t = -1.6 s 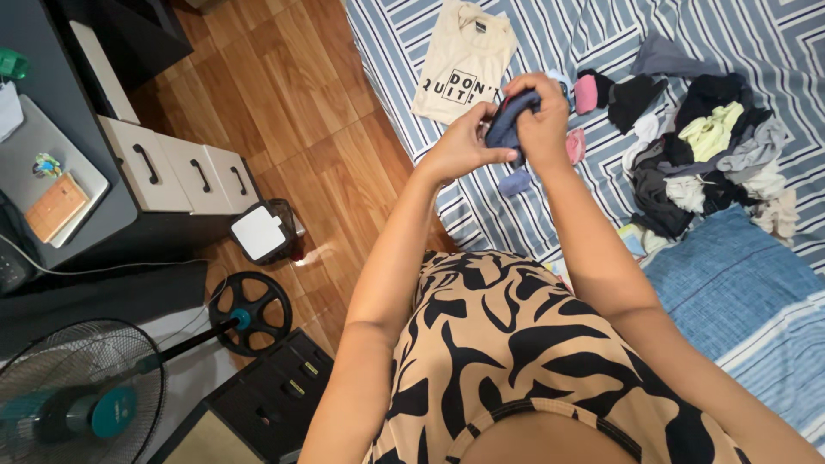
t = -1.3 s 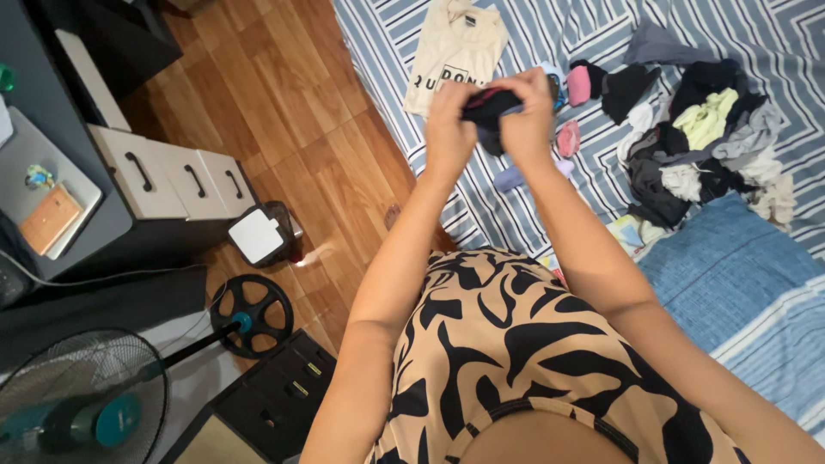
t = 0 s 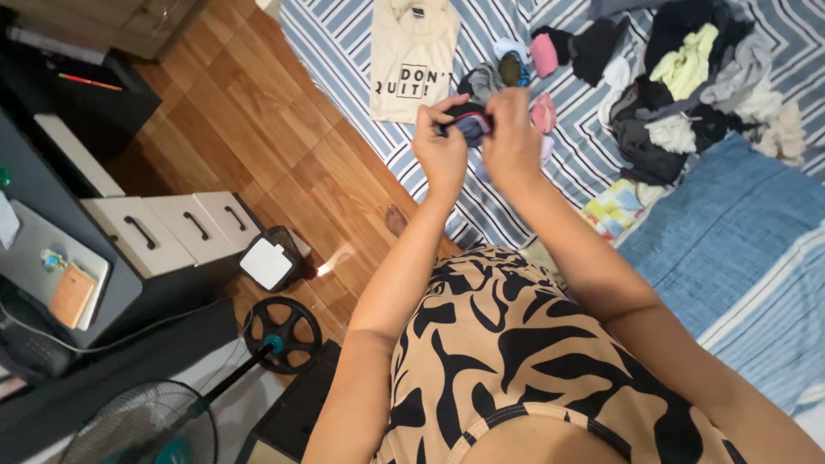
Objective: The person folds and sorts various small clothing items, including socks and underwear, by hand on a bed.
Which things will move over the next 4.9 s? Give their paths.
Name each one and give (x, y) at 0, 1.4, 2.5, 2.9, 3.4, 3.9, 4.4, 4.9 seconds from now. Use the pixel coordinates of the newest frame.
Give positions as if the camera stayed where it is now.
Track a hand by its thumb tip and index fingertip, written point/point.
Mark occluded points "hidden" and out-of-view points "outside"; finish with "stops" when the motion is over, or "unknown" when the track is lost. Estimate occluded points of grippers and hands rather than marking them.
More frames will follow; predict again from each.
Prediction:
navy blue underwear: (468, 124) (571, 82) stops
black underwear: (683, 26) (683, 26) (534, 121) (507, 118) (456, 130) (440, 109) (428, 140) (469, 118)
left hand: (456, 126)/(448, 121) (457, 141)/(456, 129) (538, 153)/(540, 100) (485, 110)/(474, 106) (409, 142)/(396, 137) (360, 119)/(335, 105) (430, 148)/(435, 134) (405, 181)/(401, 175)
right hand: (493, 131)/(492, 111) (576, 88)/(581, 62) (579, 77)/(566, 70) (513, 76)/(512, 67) (515, 51)/(501, 56) (504, 128)/(512, 106) (407, 155)/(378, 111) (505, 29)/(512, 27)

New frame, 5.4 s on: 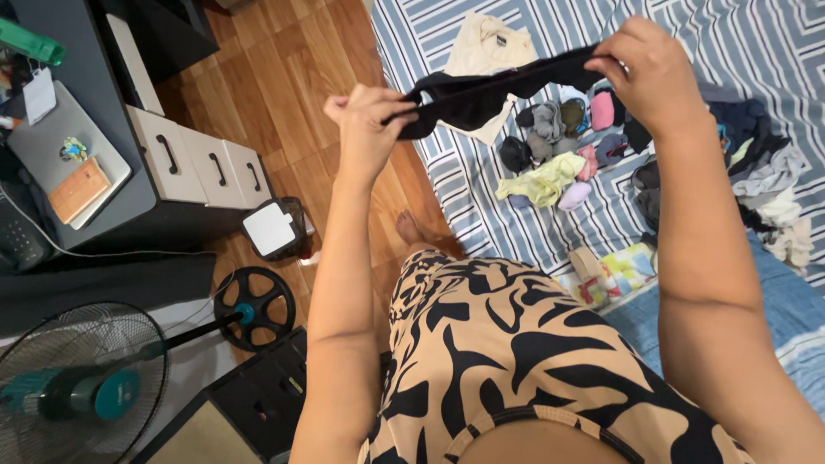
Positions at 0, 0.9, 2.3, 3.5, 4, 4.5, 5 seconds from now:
black underwear: (490, 94) (488, 110) (456, 140) (500, 143) (498, 141) (498, 140) (482, 148)
left hand: (409, 117)/(409, 109) (401, 112)/(383, 99) (424, 106)/(452, 101) (499, 159)/(494, 109) (488, 150)/(484, 119) (468, 159)/(472, 111) (471, 139)/(456, 106)
right hand: (591, 68)/(603, 60) (590, 68)/(606, 59) (473, 196)/(475, 192) (496, 134)/(501, 126) (514, 151)/(516, 121) (539, 128)/(510, 112) (497, 156)/(489, 144)

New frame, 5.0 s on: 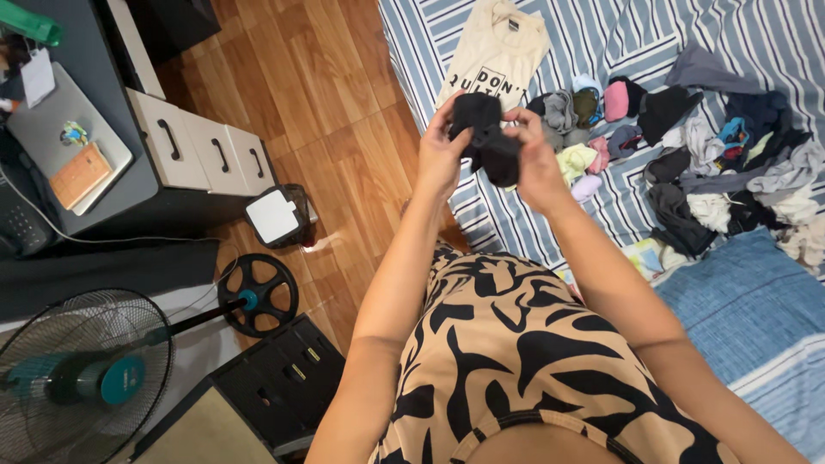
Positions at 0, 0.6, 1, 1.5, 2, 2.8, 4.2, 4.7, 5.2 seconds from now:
black underwear: (487, 137) (482, 147) (506, 122) (507, 125) (547, 116) (495, 121) (541, 131) (616, 128) (608, 121)
pale green underwear: (574, 161) (574, 161) (574, 161) (574, 161) (574, 161) (574, 161) (574, 161) (574, 161) (622, 86)
left hand: (476, 128)/(461, 93) (479, 130)/(477, 111) (486, 135)/(492, 123) (500, 125)/(506, 91) (538, 131)/(531, 118) (471, 97)/(465, 97) (509, 128)/(519, 124) (465, 187)/(465, 173) (475, 194)/(475, 184)
right hand: (504, 148)/(495, 136) (480, 148)/(506, 106) (510, 115)/(523, 95) (511, 127)/(514, 99) (559, 112)/(550, 94) (509, 166)/(514, 133) (540, 147)/(557, 114) (602, 125)/(623, 121) (548, 167)/(550, 159)

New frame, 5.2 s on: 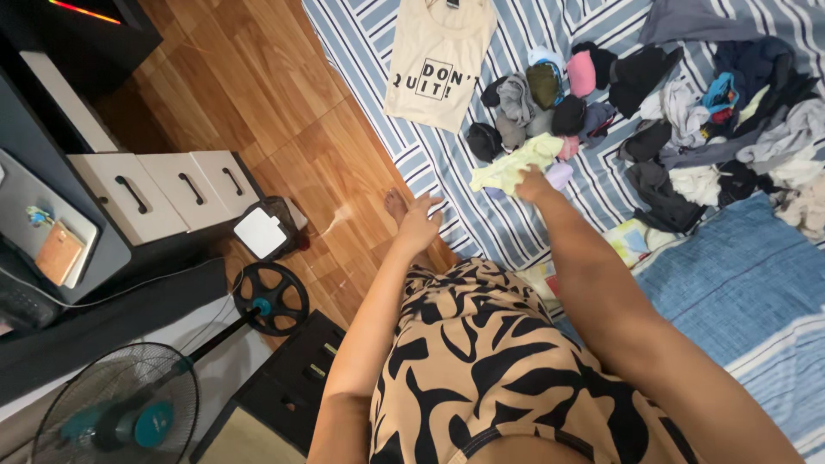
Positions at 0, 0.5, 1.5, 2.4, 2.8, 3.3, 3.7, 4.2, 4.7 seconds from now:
pale green underwear: (517, 164) (458, 181) (438, 217) (406, 224) (402, 224) (398, 220) (392, 186) (378, 212) (366, 223)
left hand: (439, 213)/(438, 200) (451, 174)/(453, 163) (358, 183)/(358, 177) (337, 202)/(320, 191) (332, 209)/(324, 210) (331, 200)/(336, 197) (367, 184)/(350, 162) (342, 137)/(357, 117) (353, 134)/(384, 125)
right hand: (514, 165)/(515, 154) (499, 193)/(493, 165) (576, 118)/(542, 127) (531, 131)/(539, 103) (541, 123)/(538, 122) (518, 133)/(521, 130) (527, 109)/(513, 97) (438, 217)/(423, 224) (413, 257)/(387, 256)

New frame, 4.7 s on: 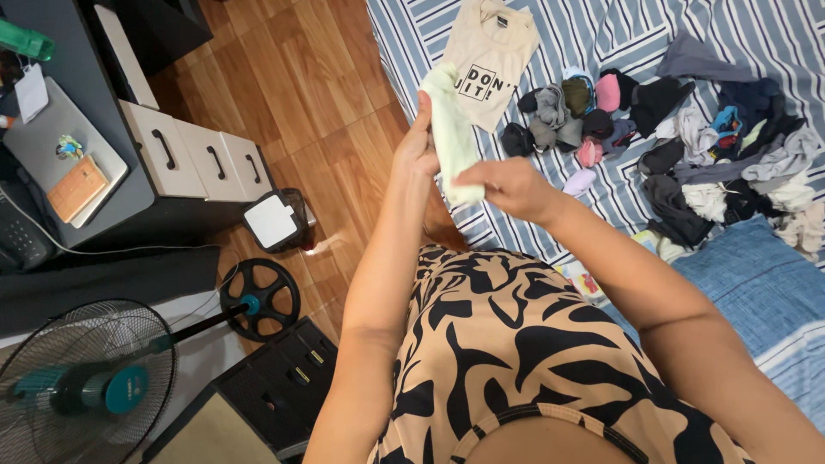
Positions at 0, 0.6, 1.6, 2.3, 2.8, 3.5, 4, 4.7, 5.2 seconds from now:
pale green underwear: (452, 135) (484, 115) (490, 124) (459, 150) (492, 125) (508, 147) (554, 141) (543, 132) (551, 127)
left hand: (423, 95)/(450, 96) (465, 116)/(480, 108) (458, 126)/(436, 91) (478, 134)/(463, 112) (478, 141)/(470, 110) (495, 149)/(492, 136) (524, 164)/(524, 140) (509, 130)/(509, 119) (526, 139)/(532, 115)
right hand: (477, 189)/(458, 180) (496, 136)/(501, 133) (513, 130)/(504, 101) (471, 136)/(489, 116) (501, 116)/(515, 95) (503, 162)/(511, 131) (553, 137)/(561, 125) (534, 167)/(543, 157) (555, 143)/(561, 136)

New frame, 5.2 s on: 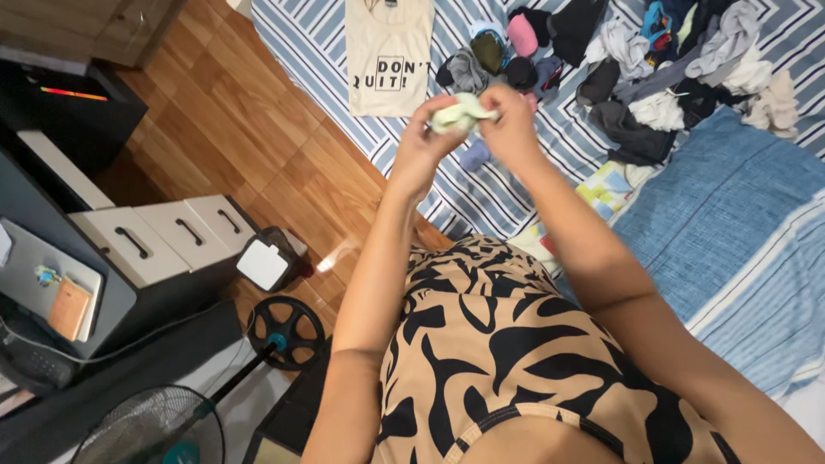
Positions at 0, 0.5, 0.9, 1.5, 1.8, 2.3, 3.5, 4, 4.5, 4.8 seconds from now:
pale green underwear: (462, 113) (453, 128) (498, 115) (511, 111) stops
dark gray underwear: (632, 134) (632, 134) (632, 134) (632, 134) (640, 122) (440, 85) (412, 171) (359, 124) (340, 165) (373, 124)
left hand: (449, 127)/(446, 101) (433, 120)/(441, 108) (460, 139)/(464, 133) (453, 146)/(455, 141) (444, 148)/(447, 144) (400, 89)/(429, 88) (441, 131)/(400, 73) (405, 102)/(362, 63) (255, 132)/(246, 111) (288, 158)/(292, 147)
right hand: (484, 115)/(485, 108) (458, 158)/(469, 134) (484, 123)/(502, 101) (571, 98)/(589, 87) (597, 108)/(602, 92) (465, 176)/(465, 165) (427, 111)/(404, 95) (421, 127)/(399, 69) (460, 122)/(464, 109) (491, 63)/(492, 56)

